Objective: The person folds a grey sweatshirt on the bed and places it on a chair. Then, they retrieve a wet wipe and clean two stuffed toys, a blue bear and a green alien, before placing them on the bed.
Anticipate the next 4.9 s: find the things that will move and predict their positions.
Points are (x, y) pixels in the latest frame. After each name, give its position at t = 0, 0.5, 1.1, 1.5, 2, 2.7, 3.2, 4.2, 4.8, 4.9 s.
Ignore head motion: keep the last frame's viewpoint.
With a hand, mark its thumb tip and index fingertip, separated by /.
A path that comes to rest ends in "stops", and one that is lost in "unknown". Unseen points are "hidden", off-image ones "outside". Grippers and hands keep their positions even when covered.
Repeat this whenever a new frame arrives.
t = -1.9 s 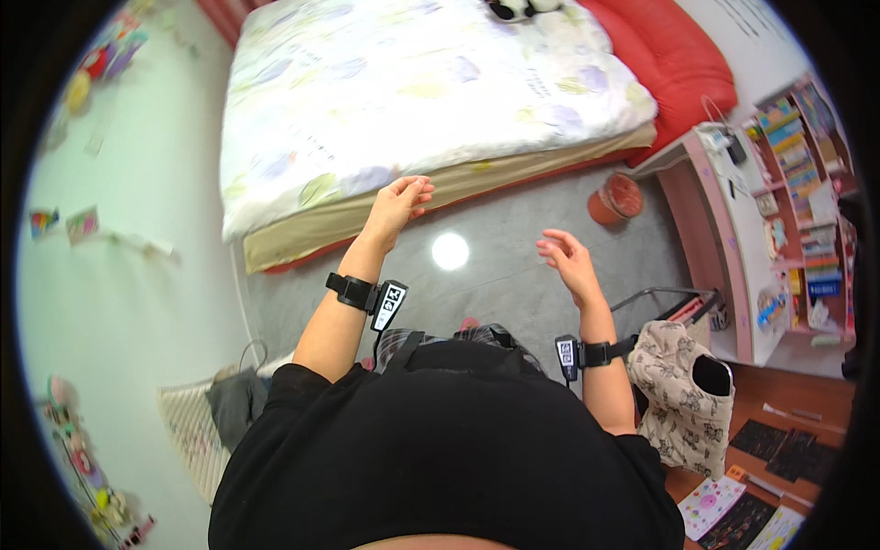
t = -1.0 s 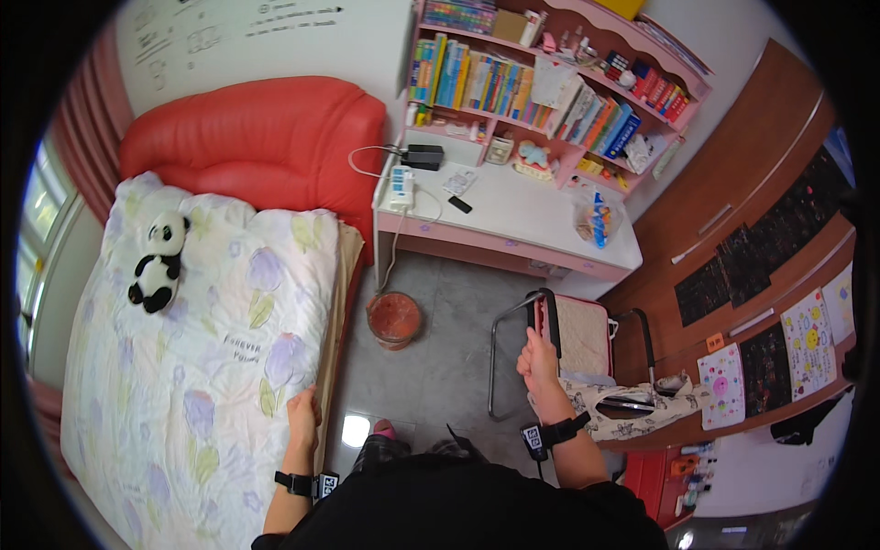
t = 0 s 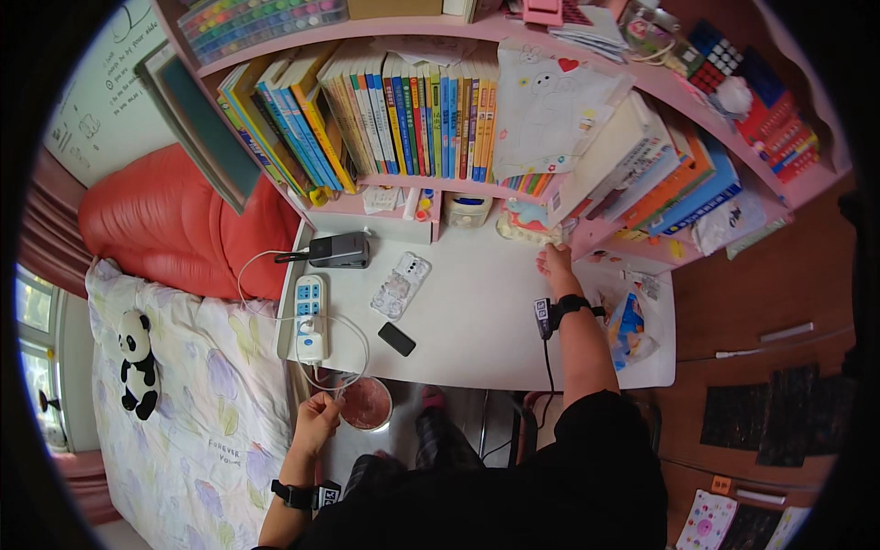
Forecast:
white patterned smartphone: (400, 285) (400, 285) (400, 285) (401, 284) (389, 266) stops
small black rectangular device: (397, 338) (397, 338) (397, 338) (397, 338) (397, 338) (397, 333) (352, 302) (357, 288) stops
left hand: (342, 403)/(329, 413) (312, 372)/(312, 384) (384, 384)/(372, 359) (413, 322)/(390, 281) (405, 298)/(366, 272) (407, 339)/(376, 310) (360, 311)/(335, 292) (346, 293)/(340, 287) (387, 449)/(364, 459) (391, 461)/(367, 468)
right hand: (543, 243)/(550, 242) (552, 236)/(549, 245) (407, 303)/(424, 276) (441, 329)/(455, 298) (475, 365)/(487, 340) (480, 363)/(487, 341) (489, 362)/(496, 343) (525, 387)/(520, 383) (487, 547)/(480, 549) outside

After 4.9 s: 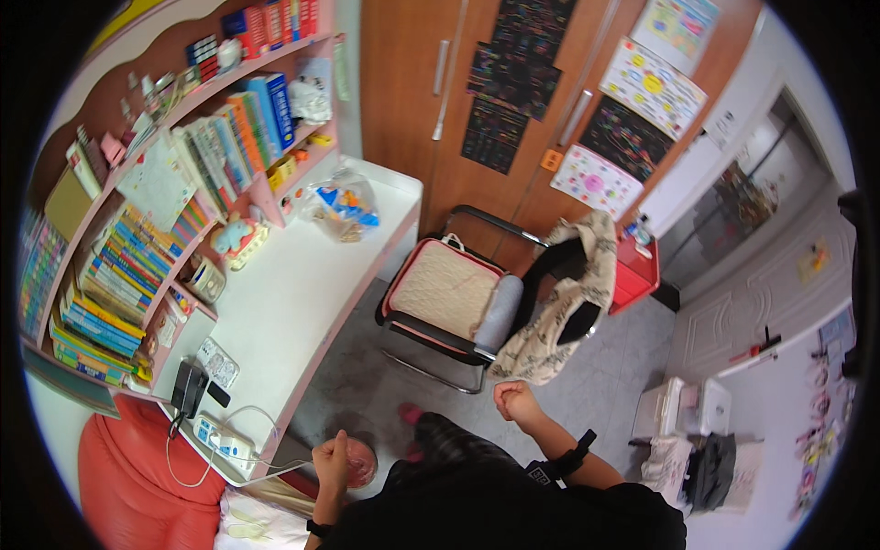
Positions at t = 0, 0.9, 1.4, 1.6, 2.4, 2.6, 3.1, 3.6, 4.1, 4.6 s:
pink and cream wet wipe pack: (247, 245) (247, 245) (247, 245) (247, 245) (247, 245) (247, 245) (248, 271) (245, 266) (246, 308) (235, 316)
small pale blue and yellow plush toy: (232, 235) (232, 235) (232, 235) (232, 235) (232, 235) (232, 235) (250, 233) (268, 230) (261, 253) (251, 248)
left hand: (341, 433)/(343, 458) (522, 419)/(511, 444) (398, 478)/(400, 504) (364, 492)/(372, 517) (287, 394)/(295, 401) (268, 343)/(266, 346) (259, 285)/(249, 295) (247, 275)/(247, 281) (249, 340)/(251, 341) (239, 346)/(243, 345)
right hand: (503, 403)/(500, 408) (616, 449)/(620, 452) (563, 413)/(569, 419) (525, 407)/(532, 413) (288, 274)/(285, 257) (258, 253)/(251, 225) (252, 251)/(246, 235) (285, 248)/(286, 222) (279, 263)/(270, 236) (262, 323)/(241, 304)

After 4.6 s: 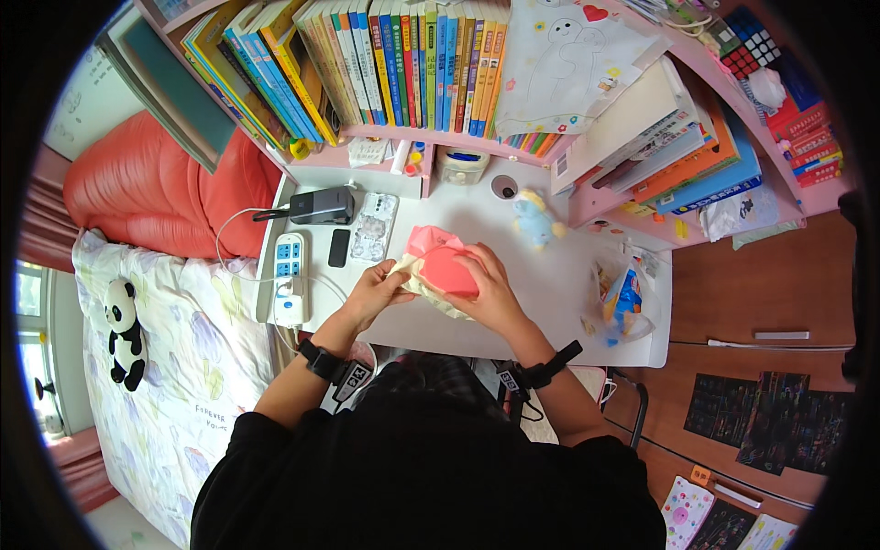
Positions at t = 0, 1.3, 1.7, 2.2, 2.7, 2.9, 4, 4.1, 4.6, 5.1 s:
pink and cream wet wipe pack: (440, 271) (387, 287) (319, 325) (227, 466) (205, 536) (196, 531) (220, 430) (222, 429) stops
left hand: (407, 272)/(411, 275) (389, 287)/(395, 267) (315, 330)/(316, 301) (237, 451)/(238, 430) (213, 524)/(213, 507) (203, 522)/(204, 505) (233, 437)/(238, 436) stops
right hand: (449, 294)/(459, 256) (407, 286)/(403, 258) (379, 242)/(377, 221) (239, 439)/(225, 441) (209, 520)/(203, 519) (203, 520)/(194, 518) (225, 423)/(226, 424) (227, 424)/(228, 423) (233, 421)/(234, 418) (219, 419)/(219, 417)

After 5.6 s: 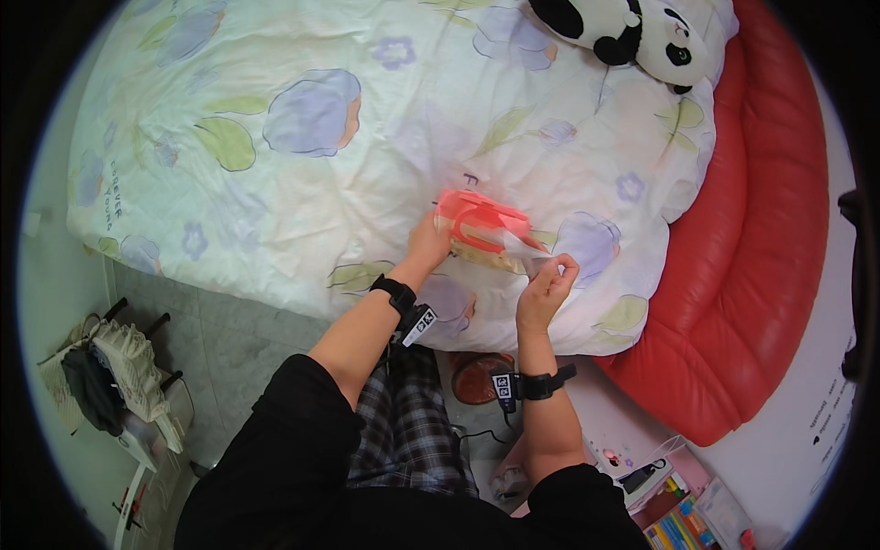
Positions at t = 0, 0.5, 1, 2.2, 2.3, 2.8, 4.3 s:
pink and cream wet wipe pack: (481, 228) (480, 231) (501, 235) stops
white wet wipe: (533, 256) (552, 266) (545, 272) (432, 222) (432, 222) (451, 251) (404, 242)
left hand: (449, 225)/(439, 218) (461, 242)/(440, 204) (528, 273)/(526, 262) (414, 215)/(447, 213) (412, 215)/(445, 213) (430, 237)/(454, 239) (318, 239)/(335, 231)
right hand: (553, 259)/(553, 256) (599, 257)/(596, 254) (587, 261)/(579, 258) (490, 284)/(504, 242) (489, 285)/(503, 243) (492, 244)/(476, 244) (491, 237)/(484, 224)

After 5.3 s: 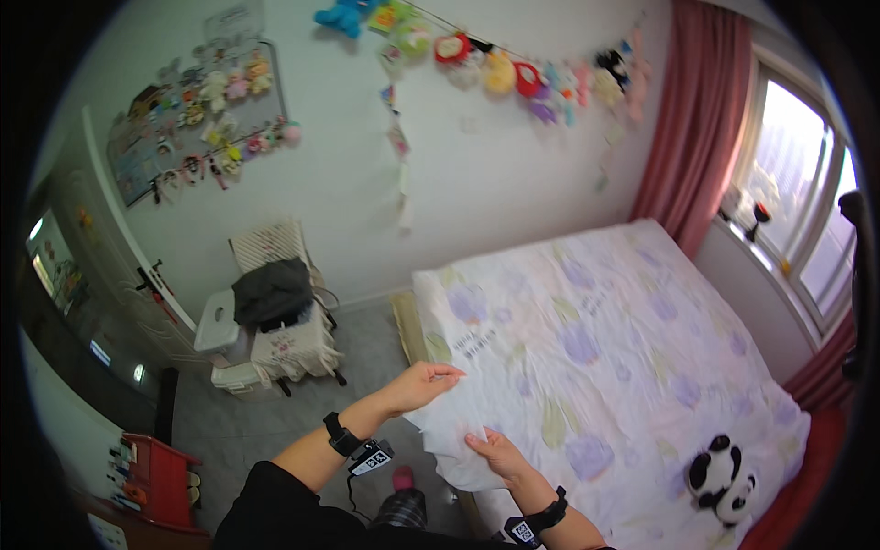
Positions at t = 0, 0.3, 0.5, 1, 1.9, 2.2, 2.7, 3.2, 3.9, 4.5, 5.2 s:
white wet wipe: (457, 433) (399, 353) (365, 306) (354, 196) (334, 127) (334, 133) (333, 142) (369, 168) (451, 232) (445, 216) (485, 238)
blue plush bear with a big black nose: (345, 14) (345, 14) (345, 14) (345, 14) (345, 14) (342, 13) (342, 48) (374, 125) (427, 202) (470, 175) (467, 194)
left hand: (455, 381)/(463, 380) (358, 316)/(360, 306) (345, 294)/(357, 290) (339, 187)/(345, 184) (330, 118)/(332, 117) (330, 124)/(333, 123) (331, 131)/(333, 126) (362, 133)/(385, 141) (416, 198)/(437, 214) (461, 194)/(476, 201) (465, 207)/(477, 219)
right hand: (475, 428)/(456, 423) (404, 338)/(397, 335) (373, 294)/(367, 291) (362, 189)/(361, 190) (354, 20)/(383, 16) (356, 26)/(370, 22) (367, 70)/(369, 70) (397, 162)/(401, 143) (438, 234)/(445, 234) (424, 235)/(431, 220) (462, 253)/(471, 238)

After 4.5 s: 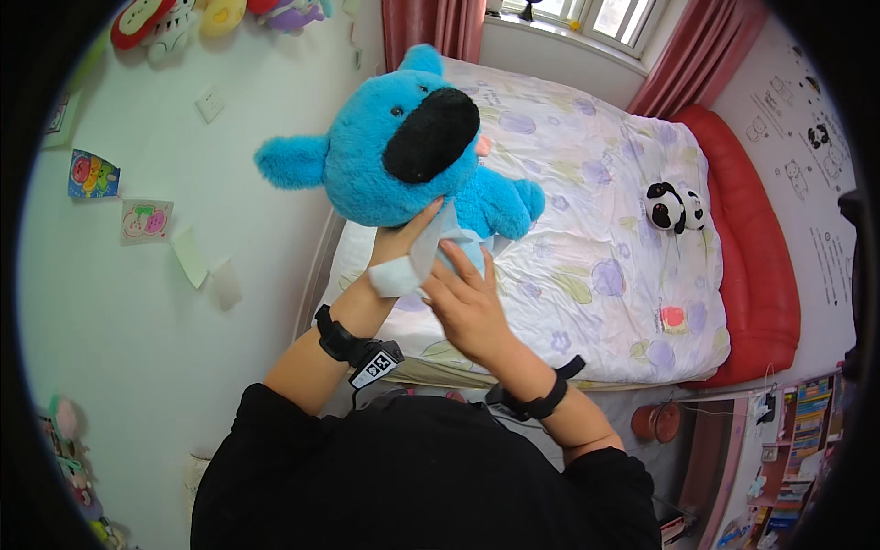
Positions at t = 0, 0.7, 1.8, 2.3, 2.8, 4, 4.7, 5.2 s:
white wet wipe: (429, 254) (534, 235) (463, 202) (433, 232) (527, 221) (524, 263) (406, 254) (514, 256)
blue plush bear with a big black nose: (424, 162) (394, 191) (433, 238) (435, 250) (399, 261) (389, 272) (403, 277) (411, 267)
left hand: (437, 205)/(425, 190) (421, 213)/(410, 208) (432, 270)/(425, 226) (405, 236)/(409, 221) (395, 273)/(403, 254) (359, 276)/(362, 262) (363, 256)/(379, 252) (392, 290)/(384, 251)
right hand: (434, 308)/(423, 282) (519, 276)/(512, 249) (465, 243)/(453, 208) (431, 276)/(414, 245) (571, 185)/(532, 162) (563, 247)/(533, 231) (408, 306)/(399, 276) (487, 223)/(471, 205)

